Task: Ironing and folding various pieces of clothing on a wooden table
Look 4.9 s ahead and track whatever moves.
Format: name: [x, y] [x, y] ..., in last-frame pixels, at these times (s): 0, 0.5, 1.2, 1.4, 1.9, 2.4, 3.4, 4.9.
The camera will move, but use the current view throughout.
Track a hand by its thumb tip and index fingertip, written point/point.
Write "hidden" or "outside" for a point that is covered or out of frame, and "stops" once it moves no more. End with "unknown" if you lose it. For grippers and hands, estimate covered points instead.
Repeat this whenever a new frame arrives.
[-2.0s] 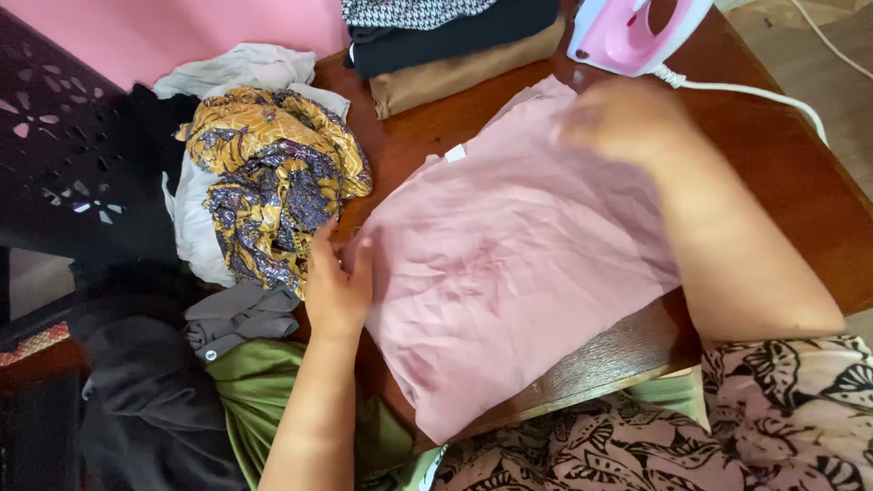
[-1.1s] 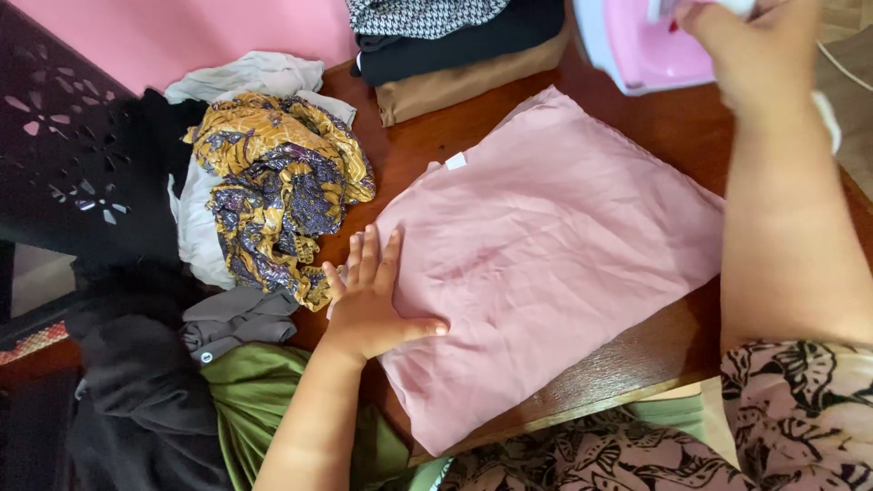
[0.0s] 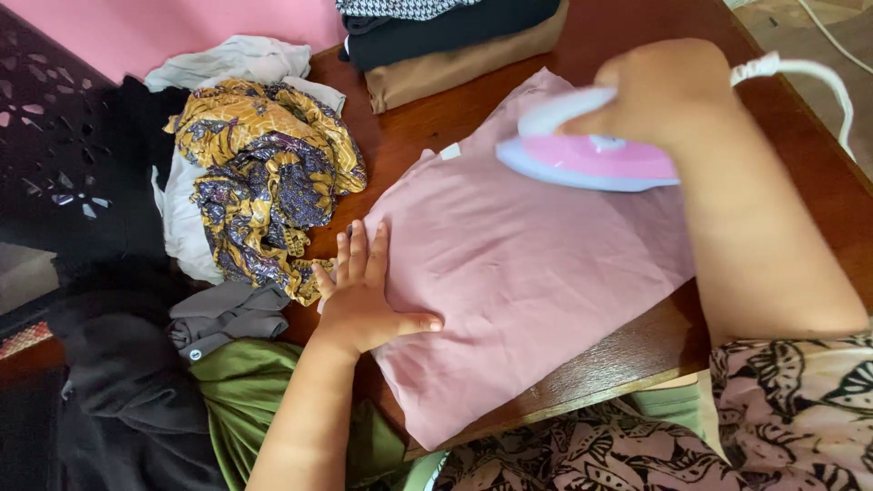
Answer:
pink and white iron: [597, 147] [613, 156] [597, 145] [585, 123] [579, 132] [597, 155] [594, 156] [572, 260]
right hand: [563, 137]/[614, 129] [590, 152]/[620, 127] [573, 134]/[611, 113] [556, 89]/[616, 78] [550, 112]/[599, 89] [573, 151]/[618, 127] [571, 153]/[603, 123] [590, 283]/[582, 228]

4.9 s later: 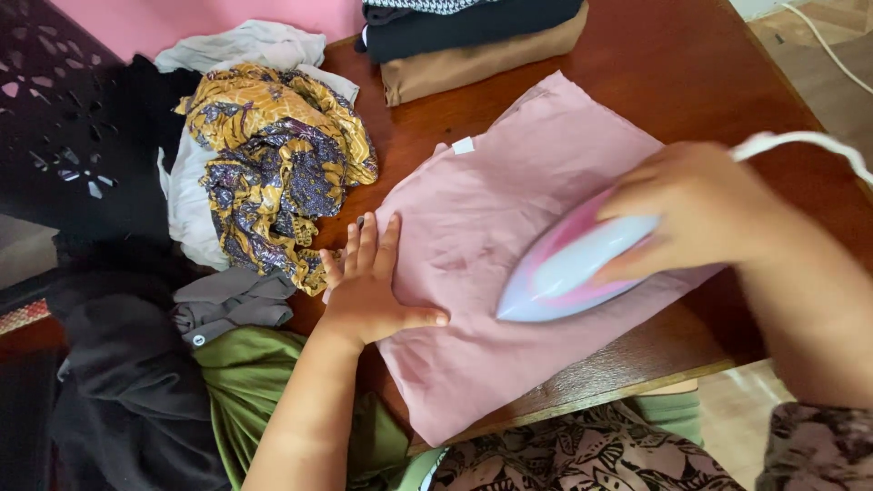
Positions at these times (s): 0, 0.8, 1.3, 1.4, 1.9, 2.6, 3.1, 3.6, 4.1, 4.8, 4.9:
pink and white iron: [584, 259] [543, 221] [602, 158] [608, 157] [613, 154] [568, 234] [614, 191] [629, 162] [565, 242] [587, 175] [541, 221]
right hand: [601, 282]/[595, 228] [540, 229]/[536, 185] [568, 134]/[621, 119] [576, 133]/[625, 127] [585, 123]/[646, 121] [541, 230]/[563, 197] [599, 182]/[640, 164] [611, 143]/[679, 138] [544, 236]/[567, 205] [574, 167]/[617, 141] [535, 219]/[555, 197]

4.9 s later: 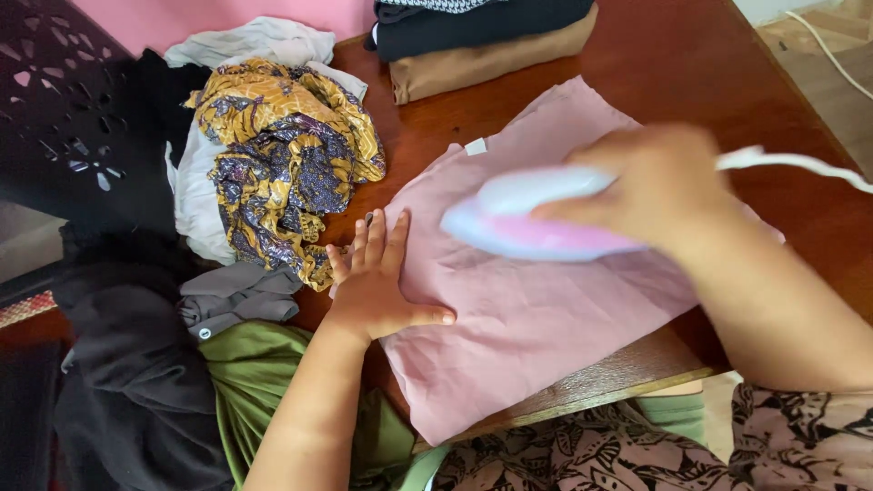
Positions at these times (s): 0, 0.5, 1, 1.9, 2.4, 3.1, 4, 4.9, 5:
pink and white iron: [548, 218] [607, 160] [574, 244] [680, 213] [606, 303] [568, 262] [665, 188] [589, 181] [617, 174]
left hand: [452, 321]/[404, 212] [453, 319]/[406, 212] [452, 321]/[404, 213] [453, 332]/[401, 213] [457, 375]/[422, 243] [416, 353]/[355, 239] stops
right hand: [543, 216]/[562, 195] [576, 121]/[650, 122] [574, 238]/[583, 210] [667, 200]/[721, 167] [600, 301]/[597, 252] [566, 265]/[580, 224] [634, 158]/[693, 158] [559, 160]/[610, 154] [589, 152]/[638, 146]

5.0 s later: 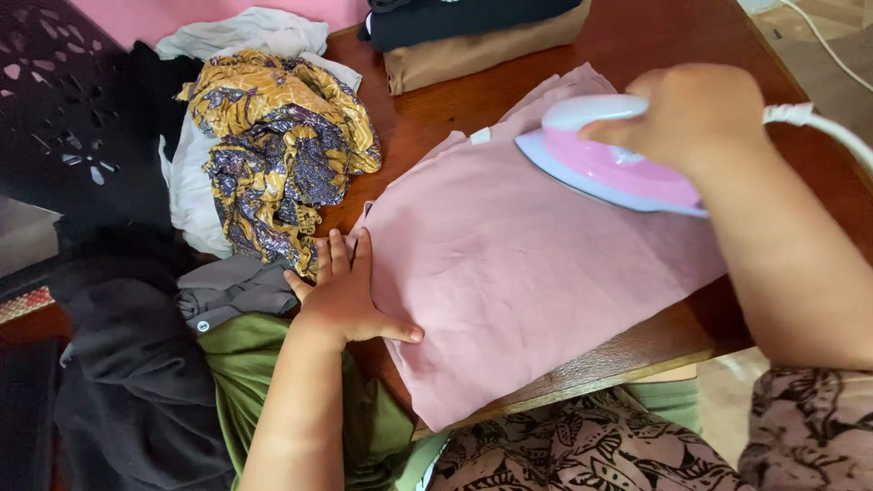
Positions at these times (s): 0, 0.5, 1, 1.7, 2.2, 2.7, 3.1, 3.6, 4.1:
pink and white iron: [614, 160] [488, 288] [647, 229] [491, 262] [598, 155] [618, 115] [720, 60] [724, 60] [730, 63]
left hand: [418, 344]/[359, 230] [419, 346]/[359, 229] [417, 344]/[358, 230] [423, 343]/[361, 232] [416, 342]/[359, 229] [419, 318]/[353, 229] [393, 239]/[360, 239] [396, 241]/[361, 243] [447, 291]/[439, 241]
right hand: [586, 138]/[635, 131] [490, 310]/[462, 276] [648, 233]/[684, 199] [471, 259]/[505, 220] [568, 138]/[618, 130] [595, 93]/[646, 81] outside/[814, 29] [825, 11]/[794, 29] [667, 228]/[717, 207]

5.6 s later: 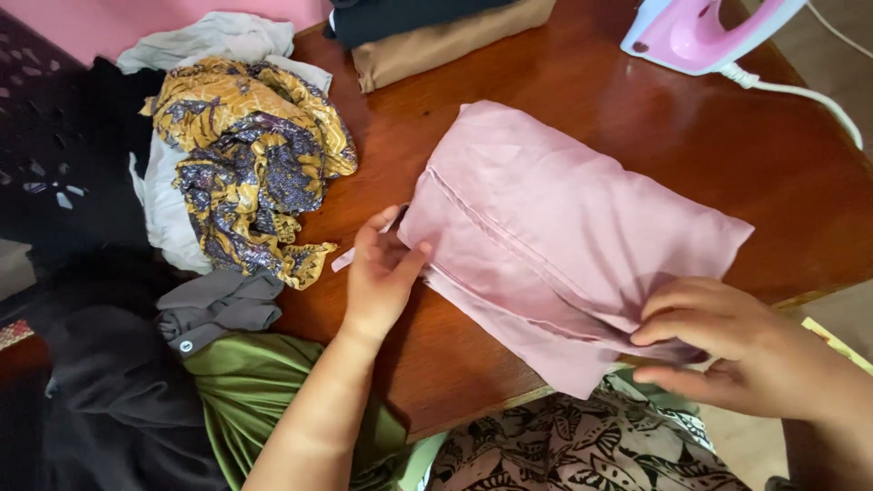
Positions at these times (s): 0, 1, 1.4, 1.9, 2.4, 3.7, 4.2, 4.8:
pink and white iron: [703, 33] [703, 33] [703, 33] [703, 33] [703, 33] [542, 144] [552, 159] [535, 138]
pink garment: [566, 239] [570, 255] [559, 200] [541, 196] [482, 199] stops
left hand: [425, 246]/[397, 213] [411, 255]/[419, 246] [444, 252]/[448, 249] [465, 271]/[478, 252] [443, 262]/[460, 240] [466, 271]/[477, 248] stops
right hand: [638, 387]/[630, 342] [591, 374]/[574, 327] [636, 246]/[615, 241] [639, 239]/[631, 230] unknown

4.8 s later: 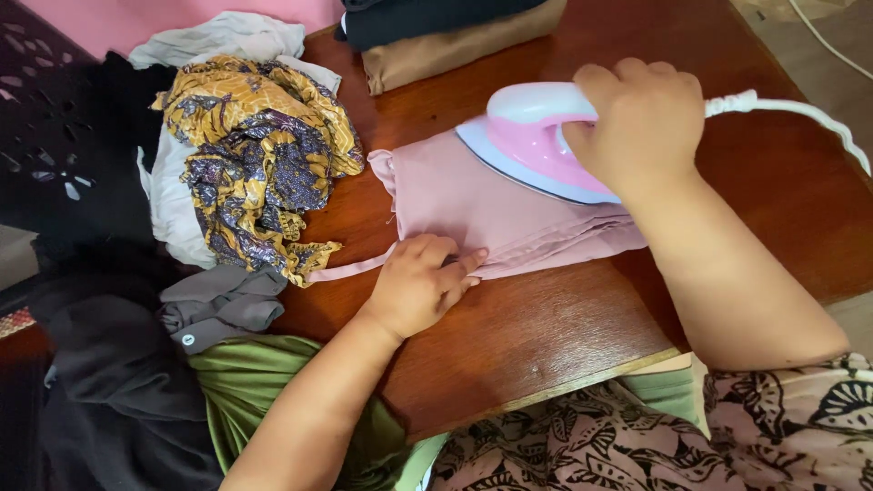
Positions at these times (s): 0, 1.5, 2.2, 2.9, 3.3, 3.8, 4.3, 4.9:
pink and white iron: [546, 147] [569, 177] [557, 179] [525, 183] [531, 180] [608, 139] [577, 135] [536, 158]
right hand: [575, 126]/[586, 96] [557, 165]/[578, 127] [540, 172]/[561, 131] [512, 174]/[540, 127] [517, 173]/[548, 133] [598, 95]/[649, 83] [567, 111]/[618, 88] [524, 143]/[570, 104]

